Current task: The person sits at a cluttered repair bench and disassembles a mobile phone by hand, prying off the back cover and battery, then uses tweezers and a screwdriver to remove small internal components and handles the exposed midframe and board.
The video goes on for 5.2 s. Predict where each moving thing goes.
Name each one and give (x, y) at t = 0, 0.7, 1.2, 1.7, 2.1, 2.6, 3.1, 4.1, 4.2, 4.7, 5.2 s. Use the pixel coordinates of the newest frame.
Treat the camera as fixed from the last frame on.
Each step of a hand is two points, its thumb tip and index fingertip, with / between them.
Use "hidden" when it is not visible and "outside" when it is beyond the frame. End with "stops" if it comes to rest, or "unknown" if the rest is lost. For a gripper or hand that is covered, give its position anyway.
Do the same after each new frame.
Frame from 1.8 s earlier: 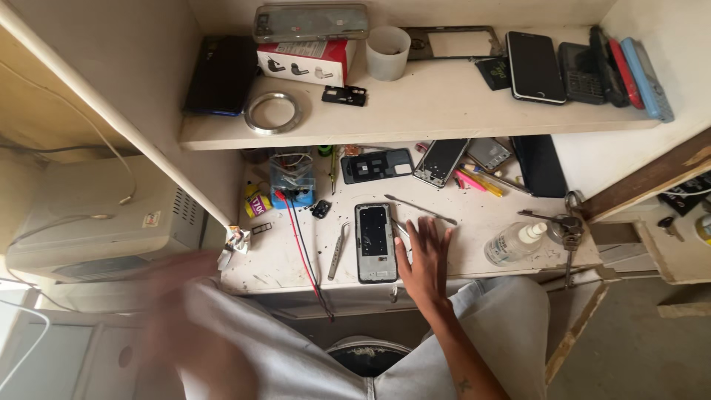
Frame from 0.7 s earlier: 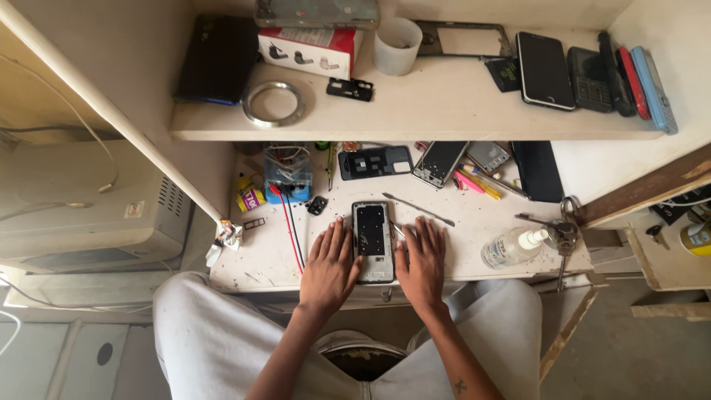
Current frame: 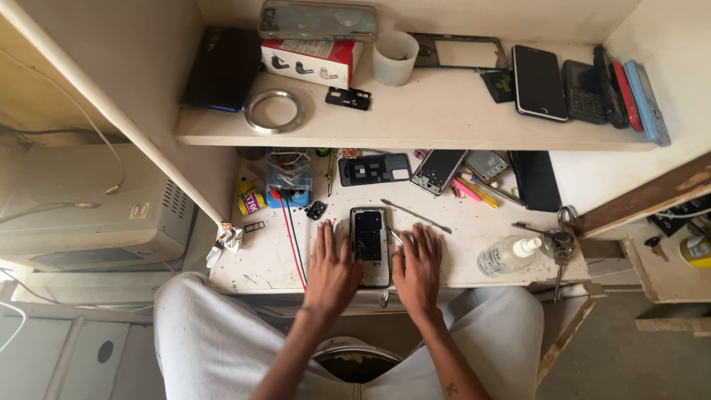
black smartphone with back cover removed: (370, 247) (369, 238) (355, 231) (353, 233) (353, 239) (353, 245) (357, 248) (373, 259) (374, 259) (381, 261) (384, 262)
silver phone battery with yellow edges: hidden hidden (378, 241) (378, 241) (385, 243) (383, 249) (371, 258) (391, 278) (391, 277) (385, 274) (383, 273)
left hand: (362, 259)/(345, 230) (396, 260)/(362, 227) (349, 237)/(351, 213) (340, 241)/(349, 220) (341, 252)/(352, 221) (354, 238)/(357, 230) (350, 232)/(363, 237) (381, 264)/(378, 251) (388, 267)/(381, 250) (386, 269)/(377, 242) (385, 273)/(390, 244)
right hand: (399, 250)/(404, 233) (406, 254)/(407, 234) (410, 254)/(406, 233) (393, 245)/(403, 232) (390, 246)/(400, 244) (383, 254)/(389, 235) (365, 266)/(376, 227) (403, 236)/(405, 240) (403, 236)/(403, 231) (391, 251)/(392, 235) (398, 240)/(402, 234)

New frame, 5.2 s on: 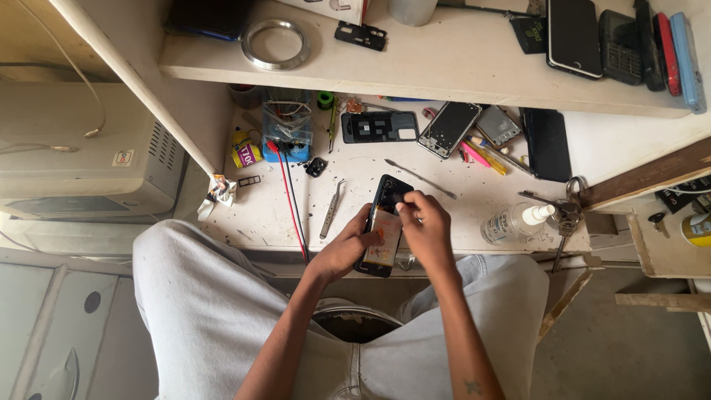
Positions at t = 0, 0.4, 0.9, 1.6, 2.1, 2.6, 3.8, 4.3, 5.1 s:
black smartphone with back cover removed: (383, 226) (384, 226) (388, 231) (384, 227) (385, 228) (378, 224) (366, 203) (365, 202) (382, 214)
silver phone battery with yellow edges: (381, 238) (383, 241) (388, 241) (383, 237) (382, 240) (375, 238) (369, 217) (367, 216) (379, 229)
left hand: (383, 237)/(390, 209) (386, 233)/(391, 212) (384, 258)/(385, 205) (375, 245)/(380, 207) (375, 245)/(379, 207) (369, 228)/(374, 204) (360, 210)/(358, 187) (361, 209)/(358, 185) (371, 218)/(376, 195)
right hand: (398, 204)/(402, 199) (390, 215)/(397, 192) (407, 203)/(407, 196) (406, 205)/(406, 195) (408, 216)/(398, 214) (399, 225)/(389, 226) (390, 239)/(390, 211) (390, 238)/(391, 212) (402, 212)/(400, 210)

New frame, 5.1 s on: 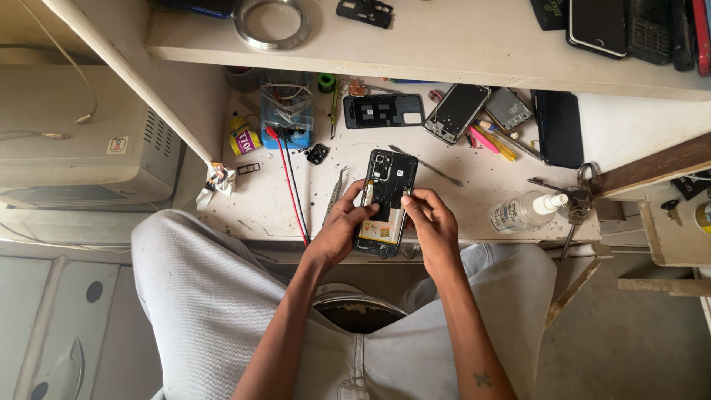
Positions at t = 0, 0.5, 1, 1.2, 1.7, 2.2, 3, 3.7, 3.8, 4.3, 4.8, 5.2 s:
black smartphone with back cover removed: (386, 202) (381, 193) (384, 187) (383, 189) (384, 189) (383, 192) (365, 189) (363, 192) (367, 188) (392, 192) stops
silver phone battery with yellow edges: (382, 218) (383, 207) (387, 203) (387, 205) hidden hidden (373, 202) hidden hidden hidden hidden hidden
left hand: (375, 206)/(379, 182) (365, 195)/(373, 169) (362, 190)/(372, 169) (360, 186)/(371, 171) (378, 195)/(384, 181) (377, 190)/(379, 188) (342, 179)/(352, 171) (364, 182)/(357, 174) (363, 186)/(359, 174) (375, 196)/(381, 170) (377, 199)/(378, 167) (376, 199)/(381, 173)
right hand: (406, 200)/(404, 198) (384, 213)/(399, 181) (367, 228)/(400, 179) (373, 231)/(396, 180) (384, 221)/(379, 192) (389, 218)/(384, 192) (387, 212)/(381, 204) (375, 220)/(377, 193) (372, 219)/(380, 187) (373, 220)/(400, 172) (389, 214)/(403, 175) (375, 224)/(400, 175)

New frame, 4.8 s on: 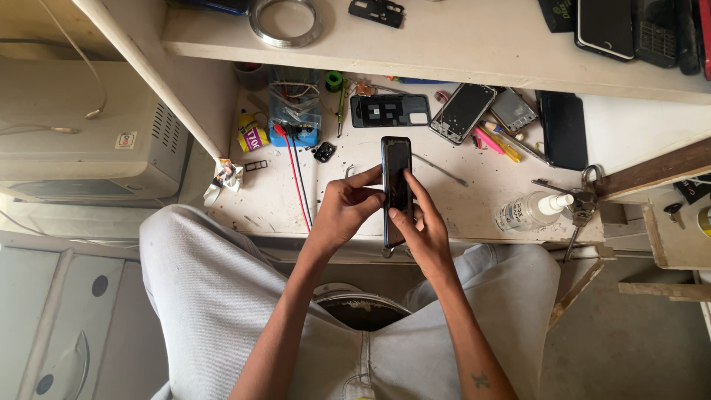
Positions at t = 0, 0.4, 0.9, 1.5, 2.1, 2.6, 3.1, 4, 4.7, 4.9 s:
black smartphone with back cover removed: (398, 191) (397, 193) (389, 196) (382, 198) (377, 197) (381, 193) (391, 193) (426, 181) (441, 186) (439, 189)
left hand: (382, 198)/(383, 167) (381, 198)/(386, 172) (374, 183)/(375, 177) (361, 170)/(366, 185) (348, 164)/(356, 191) (347, 161)/(360, 188) (369, 174)/(375, 168) (402, 225)/(414, 188) (417, 237)/(428, 203) (417, 236)/(424, 204)
right hand: (393, 212)/(408, 174) (380, 222)/(405, 174) (374, 227)/(396, 176) (368, 233)/(388, 180) (365, 239)/(383, 182) (370, 236)/(387, 178) (372, 226)/(398, 172) (427, 191)/(436, 167) (455, 184)/(433, 189) (456, 184)/(433, 188)

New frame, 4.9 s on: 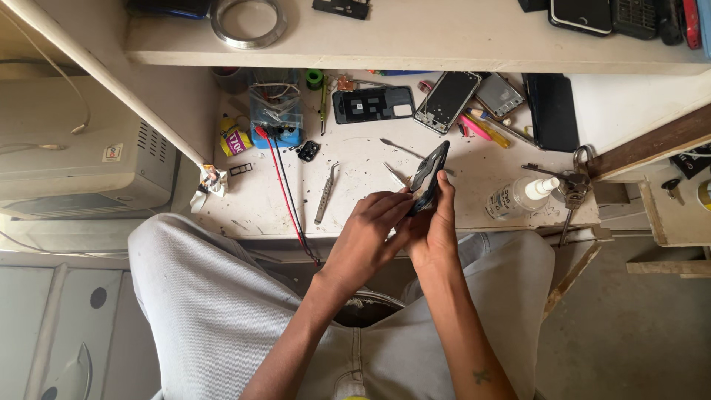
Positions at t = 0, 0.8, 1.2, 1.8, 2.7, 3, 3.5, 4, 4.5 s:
black smartphone with back cover removed: (428, 181) (425, 190) (423, 189) (424, 188) (411, 190) (408, 191) (387, 170) (380, 164) (391, 163)
left hand: (407, 230)/(413, 197) (399, 236)/(403, 198) (407, 233)/(399, 201) (396, 231)/(399, 204) (404, 235)/(398, 207) (402, 231)/(397, 205) (374, 190)/(363, 177) (369, 193)/(365, 167) (365, 201)/(367, 176)
right hand: (445, 175)/(423, 180) (450, 178)/(424, 178) (451, 177)/(418, 176) (452, 177)/(421, 175) (441, 177)/(409, 174) (439, 175)/(400, 176) (407, 181)/(383, 177) (374, 195)/(388, 156) (376, 184)/(410, 134)

